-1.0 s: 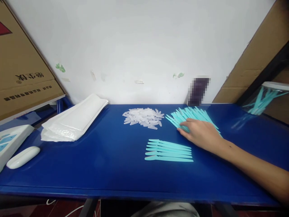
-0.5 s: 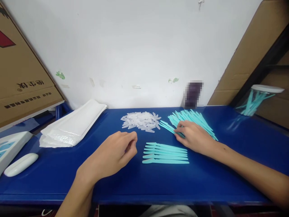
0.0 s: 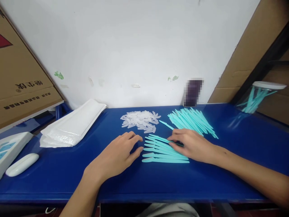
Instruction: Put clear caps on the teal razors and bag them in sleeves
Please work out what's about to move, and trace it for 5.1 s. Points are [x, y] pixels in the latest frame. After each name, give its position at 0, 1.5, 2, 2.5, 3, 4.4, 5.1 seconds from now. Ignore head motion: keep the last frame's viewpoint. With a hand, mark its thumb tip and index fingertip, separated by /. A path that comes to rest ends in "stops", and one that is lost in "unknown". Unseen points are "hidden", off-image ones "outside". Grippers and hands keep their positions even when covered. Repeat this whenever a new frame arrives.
teal razor: hidden [170, 129] [168, 133] hidden hidden [161, 139] [161, 139]
teal razor: [163, 139] [166, 147] stops
left hand: [142, 148]/[143, 144] [144, 128]/[151, 124] [142, 123]/[143, 126] [141, 125]/[142, 128] [141, 126]/[135, 133] [144, 130]/[145, 131] [146, 128]/[149, 127]
right hand: [171, 142]/[168, 144] [175, 133]/[169, 130] [175, 136]/[167, 131] [168, 146]/[160, 140] [169, 147]/[160, 143] [173, 132]/[168, 130] [174, 131]/[171, 131]

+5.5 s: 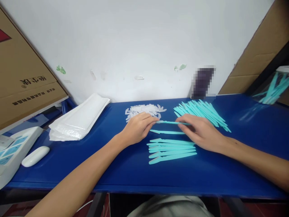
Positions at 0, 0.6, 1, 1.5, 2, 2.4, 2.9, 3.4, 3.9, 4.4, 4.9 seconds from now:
teal razor: [173, 122] [166, 124] stops
teal razor: [167, 132] [167, 132] [169, 130] [172, 120] [170, 122] [169, 119] [169, 121] [167, 131] stops
teal razor: [172, 140] [172, 140] [172, 140] [172, 140] [172, 140] [172, 140] [172, 140] [172, 140] [172, 140] [169, 137] [171, 128]
clear razor cap: [159, 122] [154, 125] [153, 127] [153, 127] [153, 127] [153, 127] [153, 127] [153, 127] [153, 127] [153, 127] hidden
clear razor cap: hidden hidden hidden [148, 123] [145, 116] [151, 117] [156, 121] [155, 134] stops
clear razor cap: hidden hidden hidden hidden hidden hidden hidden hidden hidden [145, 126] [147, 120]
left hand: [154, 123]/[159, 122] [151, 125]/[153, 125] [146, 122]/[148, 121] [144, 124]/[145, 124] [150, 117]/[151, 116] [152, 118]/[151, 117] [155, 121]/[154, 121] [158, 126]/[163, 124] [150, 125]/[158, 124] [143, 123]/[148, 127] [145, 120]/[145, 121]
right hand: [180, 125]/[176, 125] [178, 132]/[176, 131] [178, 133]/[186, 137] [183, 123]/[182, 124] [184, 123]/[182, 124] [184, 121]/[184, 122] [181, 124]/[180, 124] [178, 131]/[176, 132] [177, 143]/[173, 143] [178, 137]/[175, 140] [181, 131]/[177, 131]

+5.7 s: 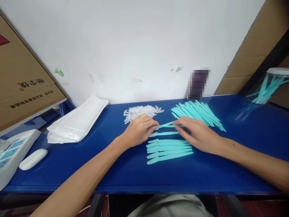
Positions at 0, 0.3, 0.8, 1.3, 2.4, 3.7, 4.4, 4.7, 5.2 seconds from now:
teal razor: [170, 126] [167, 130] [166, 130] [166, 130] [165, 130] [165, 130] hidden hidden hidden
teal razor: [168, 141] [168, 141] [168, 141] [167, 141] [167, 122] [167, 122] [165, 131] [164, 136] [164, 136]
clear razor cap: hidden hidden hidden hidden [145, 123] [152, 121] [155, 136] stops
left hand: [156, 127]/[158, 127] [157, 133]/[162, 124] [155, 133]/[159, 129] [156, 134]/[156, 130] [141, 125]/[141, 127] [149, 122]/[150, 121] [153, 127]/[155, 124] [142, 123]/[150, 121] [146, 124]/[145, 125]
right hand: [177, 128]/[172, 127] [175, 130]/[171, 130] [173, 141]/[171, 142] [174, 142]/[171, 140] [177, 125]/[178, 127] [178, 123]/[175, 123] [175, 129]/[172, 131] [174, 131]/[172, 132] [174, 147]/[172, 145]

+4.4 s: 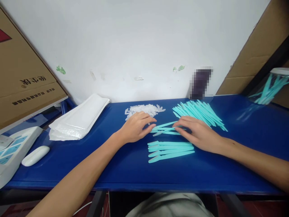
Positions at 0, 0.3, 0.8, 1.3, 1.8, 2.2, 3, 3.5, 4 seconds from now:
teal razor: [169, 143] [169, 143] [169, 143] [172, 133] [168, 123] [167, 120] [169, 126] hidden hidden
clear razor cap: hidden hidden [147, 123] [147, 117] [145, 114] [152, 116] hidden hidden hidden
clear razor cap: hidden hidden hidden hidden hidden hidden hidden [133, 127] [140, 127]
left hand: [154, 126]/[156, 123] [144, 122]/[151, 120] [147, 123]/[146, 124] [147, 117]/[152, 115] [150, 113]/[148, 112] [151, 115]/[150, 115] [150, 117]/[152, 117] [138, 125]/[134, 126] [135, 129]/[136, 131]
right hand: [176, 128]/[173, 130] [176, 130]/[173, 131] [176, 146]/[174, 143] [176, 136]/[179, 138] [178, 125]/[179, 127] [180, 123]/[181, 126] [178, 125]/[180, 128] [177, 146]/[174, 144] [176, 144]/[173, 142]

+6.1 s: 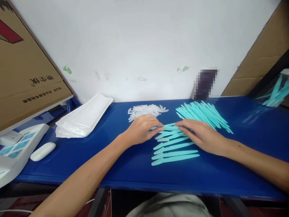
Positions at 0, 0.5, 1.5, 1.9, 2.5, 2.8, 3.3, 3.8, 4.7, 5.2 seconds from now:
teal razor: [174, 147] [174, 147] [171, 143] [171, 145] [171, 145] [171, 126] [170, 123] [172, 122] [170, 126] hidden
clear razor cap: hidden hidden [147, 125] [146, 122] [150, 122] [151, 119] [153, 120] [155, 121] [156, 127] hidden
left hand: [163, 130]/[163, 128] [139, 116]/[141, 115] [146, 125]/[147, 126] [147, 123]/[148, 124] [151, 123]/[151, 124] [152, 121]/[148, 122] [148, 117]/[144, 124] [153, 122]/[150, 123] [151, 121]/[158, 115] [145, 120]/[148, 119]
right hand: [180, 129]/[173, 128] [183, 134]/[175, 133] [181, 143]/[182, 144] [180, 141]/[185, 146] [182, 146]/[185, 146] [182, 135]/[186, 137] [183, 125]/[181, 127] [186, 120]/[183, 125] [182, 125]/[177, 127] [181, 145]/[177, 143]

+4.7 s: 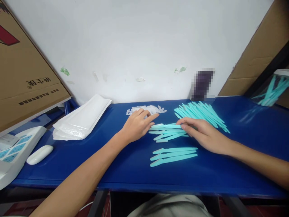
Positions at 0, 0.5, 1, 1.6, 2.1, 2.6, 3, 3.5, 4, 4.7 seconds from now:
teal razor: [174, 149] [174, 149] [175, 148] [171, 123] [170, 125] [169, 129] hidden hidden hidden hidden
teal razor: [173, 154] [173, 154] [173, 154] [173, 154] [173, 154] [173, 154] [173, 154] [171, 155] [170, 150] [171, 120]
clear razor cap: hidden hidden [148, 123] [149, 118] [160, 123] hidden hidden hidden hidden hidden
left hand: [150, 121]/[157, 115] [145, 121]/[148, 120] [148, 124]/[149, 123] [149, 119]/[152, 118] [156, 124]/[158, 126] [142, 120]/[147, 116] [144, 123]/[145, 122] [143, 124]/[147, 124] [151, 121]/[153, 119] [150, 117]/[149, 119]
right hand: [181, 125]/[177, 127] [180, 146]/[177, 144] [183, 149]/[183, 148] [182, 125]/[179, 127] [179, 125]/[176, 128] [179, 129]/[177, 132] [181, 153]/[177, 150] [181, 152]/[181, 151] [180, 147]/[181, 148] [187, 120]/[179, 120]

